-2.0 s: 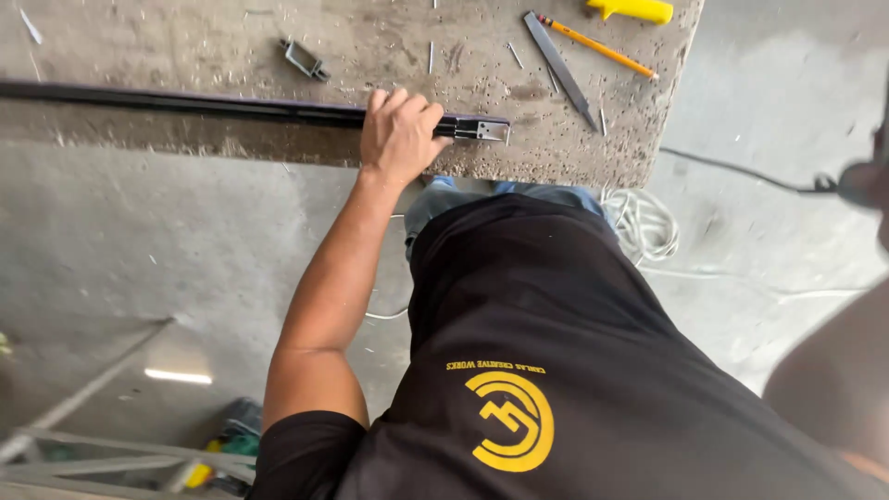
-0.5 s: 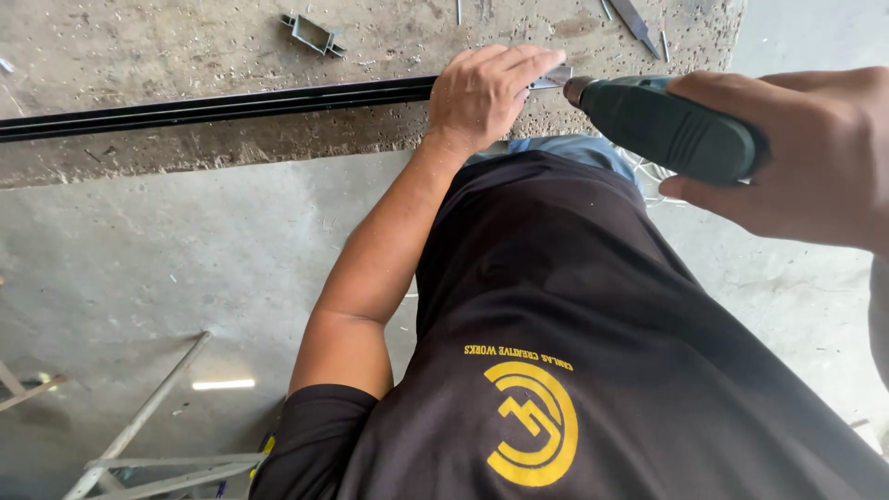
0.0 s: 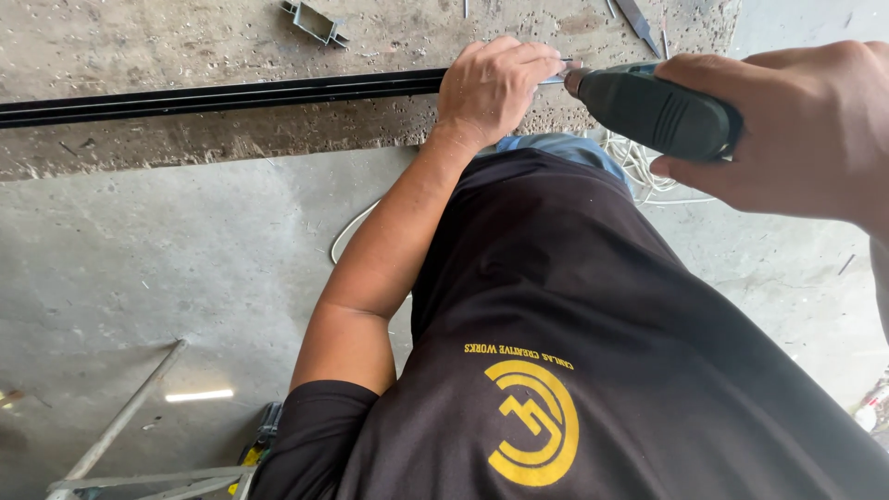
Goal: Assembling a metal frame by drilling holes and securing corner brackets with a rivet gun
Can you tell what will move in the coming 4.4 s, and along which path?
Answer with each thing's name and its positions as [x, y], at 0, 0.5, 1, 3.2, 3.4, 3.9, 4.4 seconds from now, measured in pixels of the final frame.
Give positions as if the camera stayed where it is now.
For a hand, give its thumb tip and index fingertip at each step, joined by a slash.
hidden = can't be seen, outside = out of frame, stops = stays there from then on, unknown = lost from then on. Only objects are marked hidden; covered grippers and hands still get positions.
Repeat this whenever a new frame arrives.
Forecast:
blue corded electric drill: [650, 110] [633, 107] [639, 71] outside outside stops
black rivet gun with yellow handles: outside outside outside outside outside [809, 92] hidden
long black metal profile with end bracket: [278, 93] [278, 96] [281, 91] [177, 91] stops
left hand: [540, 71]/[559, 62] [524, 66]/[548, 64] [519, 63]/[521, 59] [550, 97]/[519, 74] outside outside outside
right hand: [660, 155]/[666, 78] [655, 150]/[640, 67] [657, 117]/[669, 40] outside outside [826, 114]/[872, 83] [706, 180]/[722, 172]

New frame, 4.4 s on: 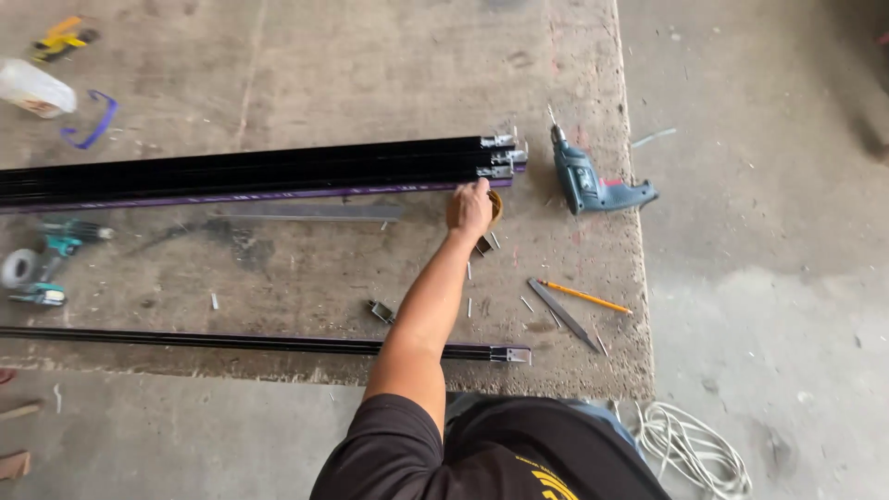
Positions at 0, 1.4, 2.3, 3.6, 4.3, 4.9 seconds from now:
black rivet gun with yellow handles: hidden [614, 371] [553, 373] [551, 432] [544, 423] [547, 419]
left hand: [484, 194]/[487, 187] [519, 379]/[514, 326] [494, 278]/[507, 288] [498, 369]/[508, 384] [557, 388]/[546, 391] [558, 379]/[547, 386]
right hand: [694, 477]/[710, 471] [578, 402]/[558, 373] [590, 444]/[544, 362] [557, 477]/[550, 432] outside/[565, 479] [551, 477]/[565, 458]

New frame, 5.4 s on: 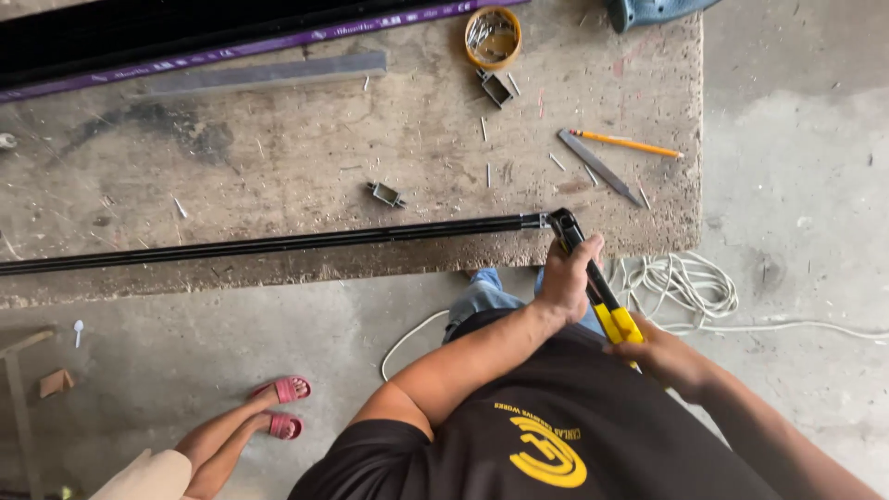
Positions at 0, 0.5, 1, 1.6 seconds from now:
black rivet gun with yellow handles: [596, 282] [597, 283] [598, 284] [652, 193]
left hand: [600, 235]/[585, 243] [591, 235]/[576, 249] [629, 289]/[604, 291] [632, 253]/[615, 201]
right hand: [599, 349]/[607, 320] [622, 344]/[623, 341] [616, 344]/[611, 333] [712, 289]/[692, 253]

